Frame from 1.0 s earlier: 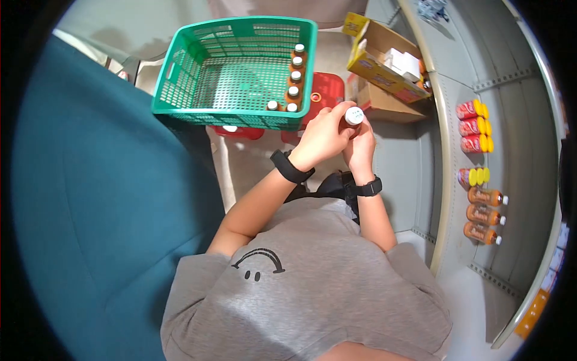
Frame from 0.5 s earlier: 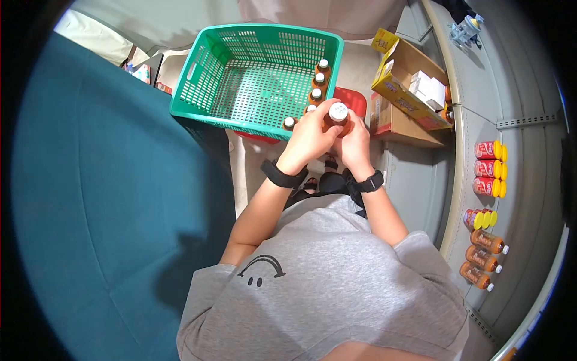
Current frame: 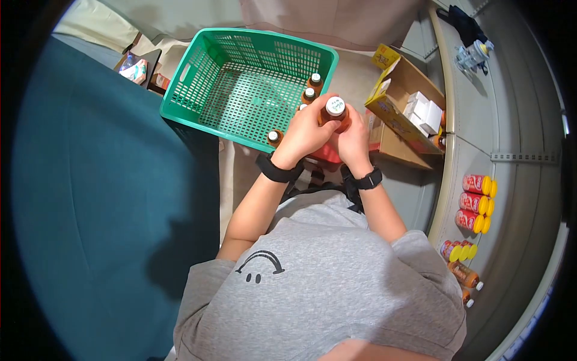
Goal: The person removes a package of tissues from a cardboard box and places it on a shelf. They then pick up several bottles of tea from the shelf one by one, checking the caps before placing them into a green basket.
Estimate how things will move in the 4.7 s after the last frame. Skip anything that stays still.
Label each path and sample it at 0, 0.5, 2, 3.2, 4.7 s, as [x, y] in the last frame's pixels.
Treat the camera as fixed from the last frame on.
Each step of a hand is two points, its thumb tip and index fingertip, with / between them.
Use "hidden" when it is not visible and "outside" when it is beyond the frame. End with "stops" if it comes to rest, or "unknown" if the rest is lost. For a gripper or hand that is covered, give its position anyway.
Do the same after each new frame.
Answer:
amber tea bottle with white cap: [334, 115] [308, 99] [293, 144] [288, 122] [280, 123]
left hand: [336, 125]/[334, 99] [298, 101]/[295, 76] [284, 119]/[287, 111] [292, 101]/[293, 88] [221, 152]/[220, 131]
right hand: [327, 125]/[343, 103] [293, 109]/[308, 83] [276, 124]/[294, 116] [289, 109]/[288, 101] [244, 146]/[250, 137]

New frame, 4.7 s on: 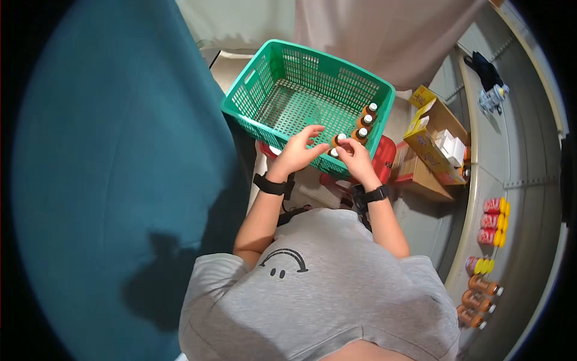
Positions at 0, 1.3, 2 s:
left hand: [327, 147]/[322, 129] [430, 247]/[434, 236] [452, 302]/[456, 294]
right hand: [337, 149]/[339, 143] [435, 249]/[435, 245] [448, 311]/[446, 308]

